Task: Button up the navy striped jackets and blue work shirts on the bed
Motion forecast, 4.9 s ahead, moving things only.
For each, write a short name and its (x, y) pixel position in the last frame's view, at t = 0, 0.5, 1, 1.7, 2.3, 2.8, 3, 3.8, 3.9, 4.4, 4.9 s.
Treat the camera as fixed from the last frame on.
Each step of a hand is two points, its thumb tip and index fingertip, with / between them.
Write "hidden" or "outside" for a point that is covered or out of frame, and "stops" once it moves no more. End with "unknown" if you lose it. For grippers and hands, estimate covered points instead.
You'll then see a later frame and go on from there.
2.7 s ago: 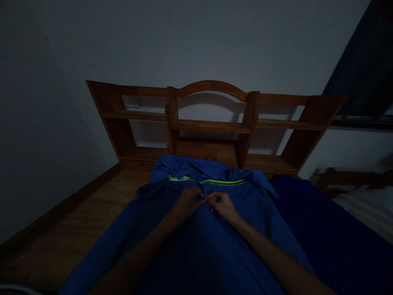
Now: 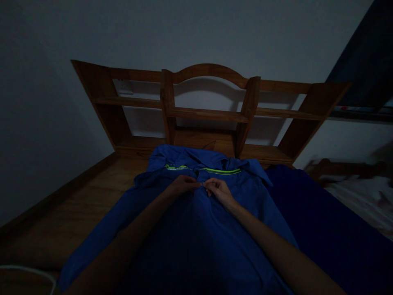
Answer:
right hand: (205, 185)/(204, 187) (204, 186)/(203, 188) (205, 185)/(205, 188) (207, 181)/(205, 189) (209, 182)/(205, 186) (212, 179)/(207, 181) (212, 178)/(207, 181) (211, 178)/(207, 181) stops

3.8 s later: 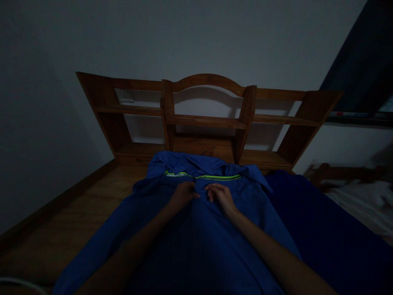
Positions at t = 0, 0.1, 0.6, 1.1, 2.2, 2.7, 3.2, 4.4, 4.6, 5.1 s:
blue work shirt with neon stripe: (195, 217) (194, 218) (195, 220) (195, 217) (189, 239) (189, 244) (190, 245) (187, 232) (188, 225) (192, 223)
left hand: (200, 196)/(197, 193) (200, 196)/(196, 193) (202, 195)/(199, 193) (201, 186)/(198, 188) (190, 225)/(193, 232) (191, 239)/(192, 239) (190, 237)/(191, 236) (189, 235)/(189, 235) (189, 231)/(192, 232) (193, 228)/(196, 231)
right hand: (210, 185)/(206, 188) (210, 186)/(206, 189) (210, 187)/(206, 189) (208, 187)/(206, 188) (197, 245)/(194, 238) (198, 245)/(197, 243) (197, 244)/(197, 240) (197, 238)/(196, 241) (196, 237)/(196, 239) (200, 236)/(199, 240)

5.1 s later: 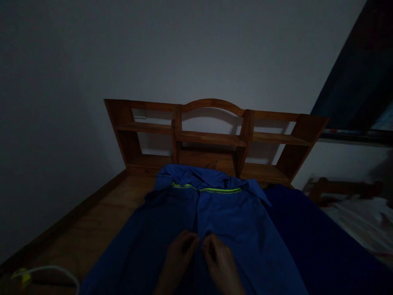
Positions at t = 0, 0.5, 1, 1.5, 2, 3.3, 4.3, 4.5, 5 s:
blue work shirt with neon stripe: (199, 234) (200, 246) (197, 250) (197, 248) (198, 247) (199, 248) (199, 251) stops
left hand: (200, 239)/(202, 241) (200, 244)/(201, 241) (198, 255)/(200, 244) (200, 252)/(198, 247) (201, 253)/(199, 251) (203, 253)/(202, 253) (200, 260)/(206, 252) (202, 254)/(205, 249) (203, 254)/(202, 245)
right hand: (206, 246)/(205, 250) (211, 254)/(206, 252) (208, 257)/(204, 255) (207, 255)/(205, 253) (207, 251)/(206, 253) (210, 249)/(209, 253) (208, 253)/(206, 257) (209, 250)/(206, 252) (213, 249)/(208, 231)

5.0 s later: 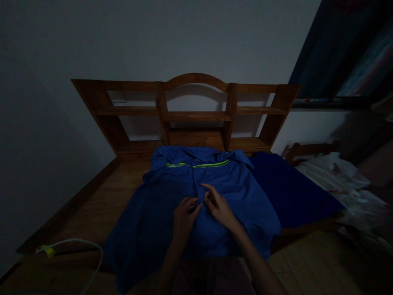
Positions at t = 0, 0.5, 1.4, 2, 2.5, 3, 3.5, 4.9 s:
left hand: (201, 205)/(200, 200) (200, 205)/(197, 201) (198, 204)/(197, 202) (198, 225)/(197, 218) (175, 208)/(182, 200) (199, 192)/(200, 193) (200, 196)/(200, 198) (197, 204)/(193, 206)
right hand: (208, 199)/(203, 189) (205, 202)/(197, 199) (200, 203)/(199, 199) (214, 180)/(210, 180) (208, 181)/(203, 167) (203, 199)/(204, 195) (202, 202)/(204, 201) (201, 204)/(202, 205)

